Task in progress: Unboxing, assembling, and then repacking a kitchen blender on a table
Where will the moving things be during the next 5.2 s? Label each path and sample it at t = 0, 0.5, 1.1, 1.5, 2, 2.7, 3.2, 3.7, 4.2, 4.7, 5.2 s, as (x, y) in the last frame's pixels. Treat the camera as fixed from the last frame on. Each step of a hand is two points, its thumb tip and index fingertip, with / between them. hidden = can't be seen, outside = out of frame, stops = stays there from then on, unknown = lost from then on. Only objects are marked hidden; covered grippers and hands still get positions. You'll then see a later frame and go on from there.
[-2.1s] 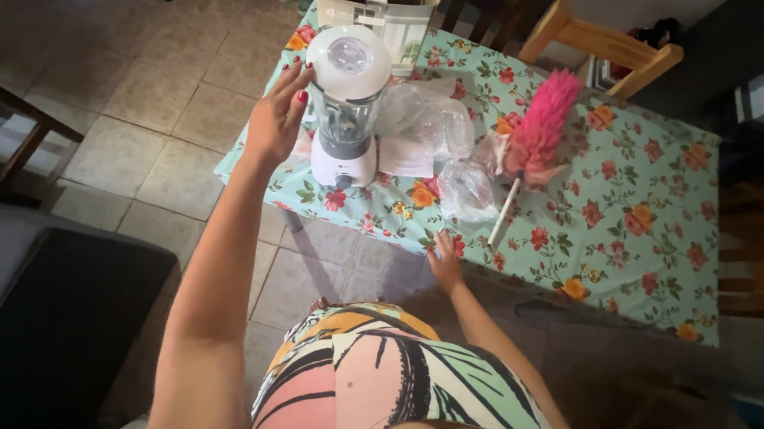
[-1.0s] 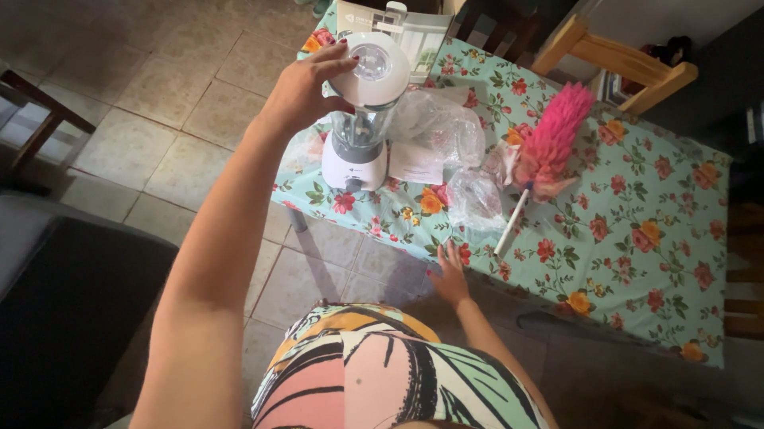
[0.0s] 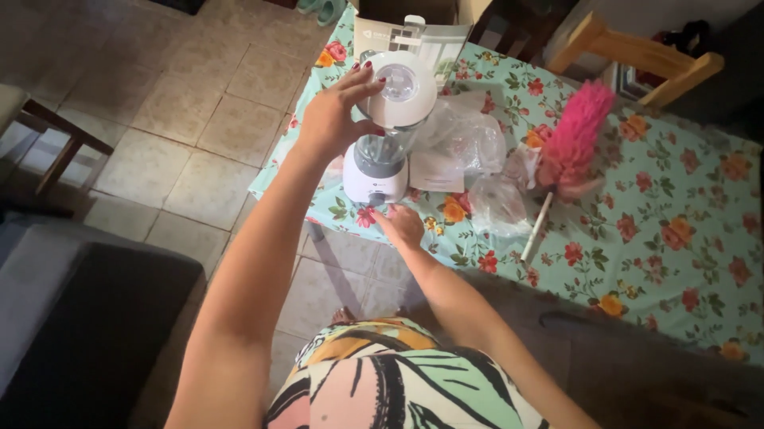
right hand: (371, 209)/(387, 219) (373, 196)/(384, 214) (375, 193)/(378, 213) (365, 210)/(368, 229) (370, 192)/(377, 209) (376, 193)/(372, 209) (354, 214)/(353, 218) (355, 221)/(352, 234) (374, 193)/(361, 207) (371, 192)/(370, 209) (368, 192)/(369, 214)

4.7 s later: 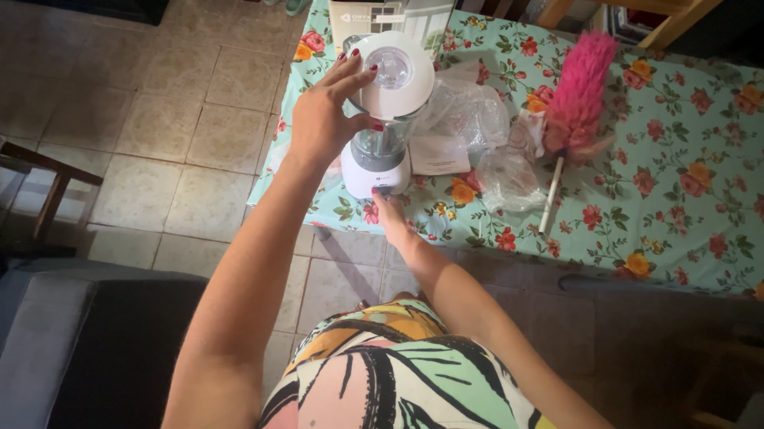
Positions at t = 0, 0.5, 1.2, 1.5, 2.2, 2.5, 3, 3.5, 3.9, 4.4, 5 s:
left hand: (377, 126)/(376, 71) (375, 127)/(375, 72) (377, 126)/(375, 71) (374, 126)/(374, 72) (374, 128)/(372, 73) (373, 128)/(374, 74) (376, 126)/(373, 71) (376, 125)/(375, 72) (377, 126)/(376, 74) (379, 119)/(375, 68) (408, 134)/(340, 67)
right hand: (373, 188)/(375, 205) (371, 189)/(375, 211) (371, 197)/(390, 199) (367, 200)/(389, 203) (374, 188)/(368, 205) (374, 188)/(382, 200) (349, 216)/(371, 223) (351, 236)/(368, 236) (367, 224)/(382, 223) (405, 153)/(427, 131) (397, 102)/(432, 51)

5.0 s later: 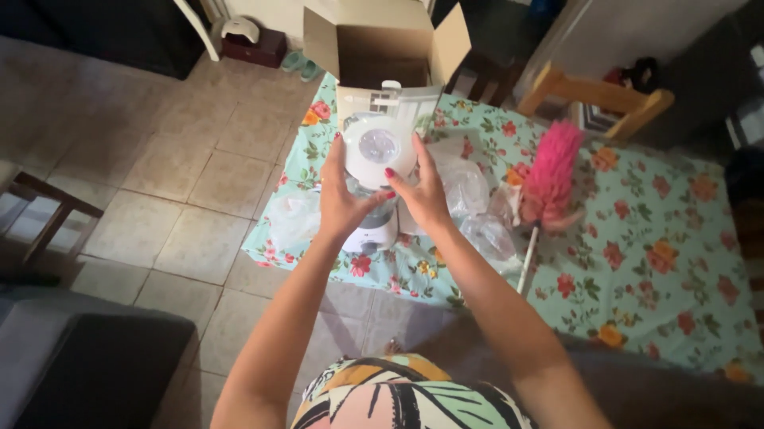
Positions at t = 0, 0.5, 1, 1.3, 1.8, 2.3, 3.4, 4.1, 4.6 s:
left hand: (393, 198)/(338, 140) (390, 199)/(334, 142) (391, 199)/(338, 137) (388, 200)/(340, 136) (386, 202)/(337, 135) (384, 199)/(350, 129) (380, 197)/(364, 141) (372, 172)/(336, 128) (361, 146)/(340, 127)
right hand: (385, 172)/(417, 133) (347, 186)/(376, 112) (352, 189)/(359, 122) (358, 194)/(354, 118) (354, 193)/(354, 114) (372, 191)/(374, 111) (373, 200)/(425, 117) (387, 183)/(412, 126) (410, 137)/(404, 122)

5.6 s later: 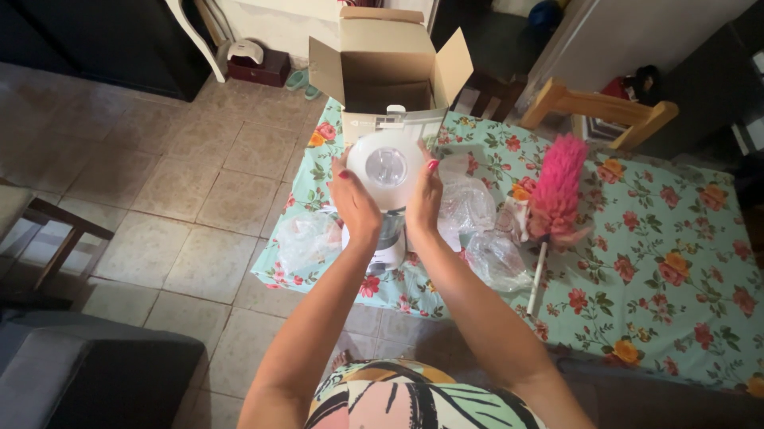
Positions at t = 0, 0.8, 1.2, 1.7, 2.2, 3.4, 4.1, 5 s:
white round blender lid: (386, 169) (428, 168) (460, 223) (442, 264) stops
clear glass blender jar: (388, 222) (388, 222) (388, 222) (388, 222) (388, 222) (374, 183) (375, 178) (379, 184)
left hand: (336, 173)/(349, 148) (369, 177)/(379, 148) (384, 186)/(385, 184) (381, 190)/(384, 194) (380, 192)/(362, 154) (395, 243)/(354, 192) (393, 244)/(368, 212) (392, 244)/(358, 192)
right hand: (434, 159)/(419, 144) (465, 167)/(459, 160) (486, 226)/(485, 225) (460, 261)/(467, 257) (454, 268)/(468, 260) (363, 212)/(421, 125) (369, 215)/(389, 128) (404, 222)/(367, 124)

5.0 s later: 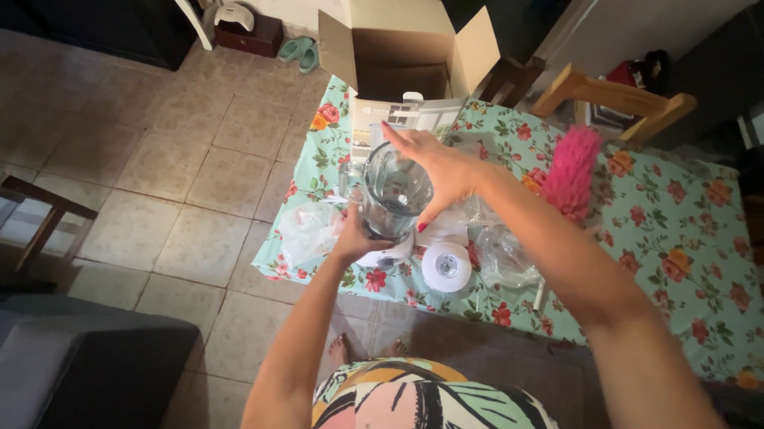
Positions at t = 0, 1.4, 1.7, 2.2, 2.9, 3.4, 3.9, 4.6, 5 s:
left hand: (401, 247)/(364, 188) (354, 213)/(350, 189) (397, 251)/(395, 238) (442, 240)/(423, 240) (405, 242)/(350, 171) (412, 238)/(357, 174) (420, 246)/(360, 197) (338, 187)/(331, 158) (380, 132)/(387, 129)
right hand: (420, 231)/(383, 124) (506, 162)/(444, 154) (455, 114)/(417, 135) (352, 214)/(364, 139) (403, 230)/(350, 184) (405, 187)/(428, 131) (460, 171)/(447, 159) (427, 148)/(410, 140) (429, 133)/(404, 144)

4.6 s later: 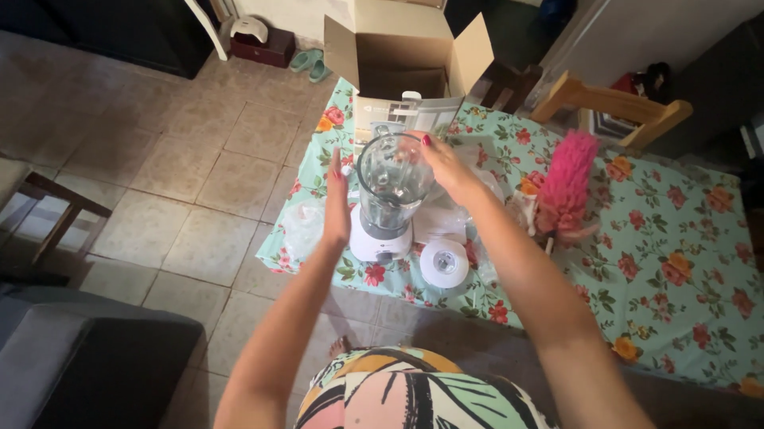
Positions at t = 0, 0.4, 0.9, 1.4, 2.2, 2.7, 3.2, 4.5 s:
clear glass blender jar: (393, 180) (398, 181) (401, 176) (400, 178) (404, 173) (412, 166) (463, 172) (467, 178)
left hand: (338, 171)/(333, 147) (379, 124)/(386, 123) (361, 147)/(353, 155) (369, 174)/(360, 177) (372, 186)/(364, 193) (370, 163)/(366, 175) (423, 162)/(416, 172) (443, 158)/(428, 169)
right hand: (423, 138)/(407, 132) (424, 123)/(402, 135) (482, 166)/(448, 156) (468, 143)/(433, 139) (481, 118)/(427, 129) (507, 115)/(442, 123) (568, 136)/(497, 136) (541, 154)/(503, 159)

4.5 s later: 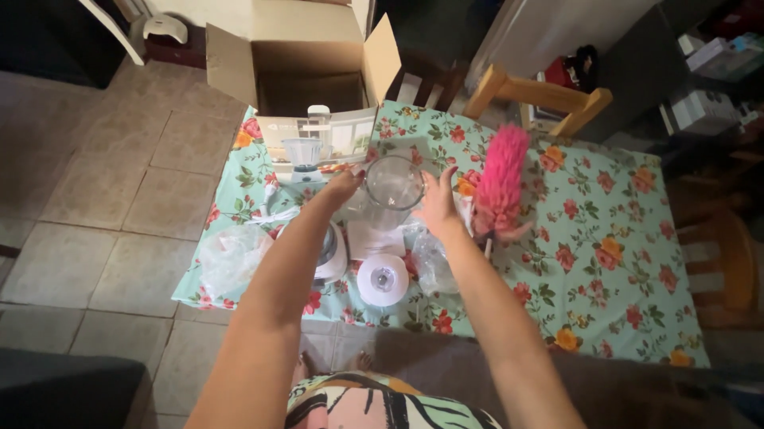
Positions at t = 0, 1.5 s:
clear glass blender jar: (390, 191) (375, 185)
left hand: (367, 169)/(355, 180) (306, 265)/(272, 211)
right hand: (456, 164)/(424, 169) (375, 219)/(404, 194)

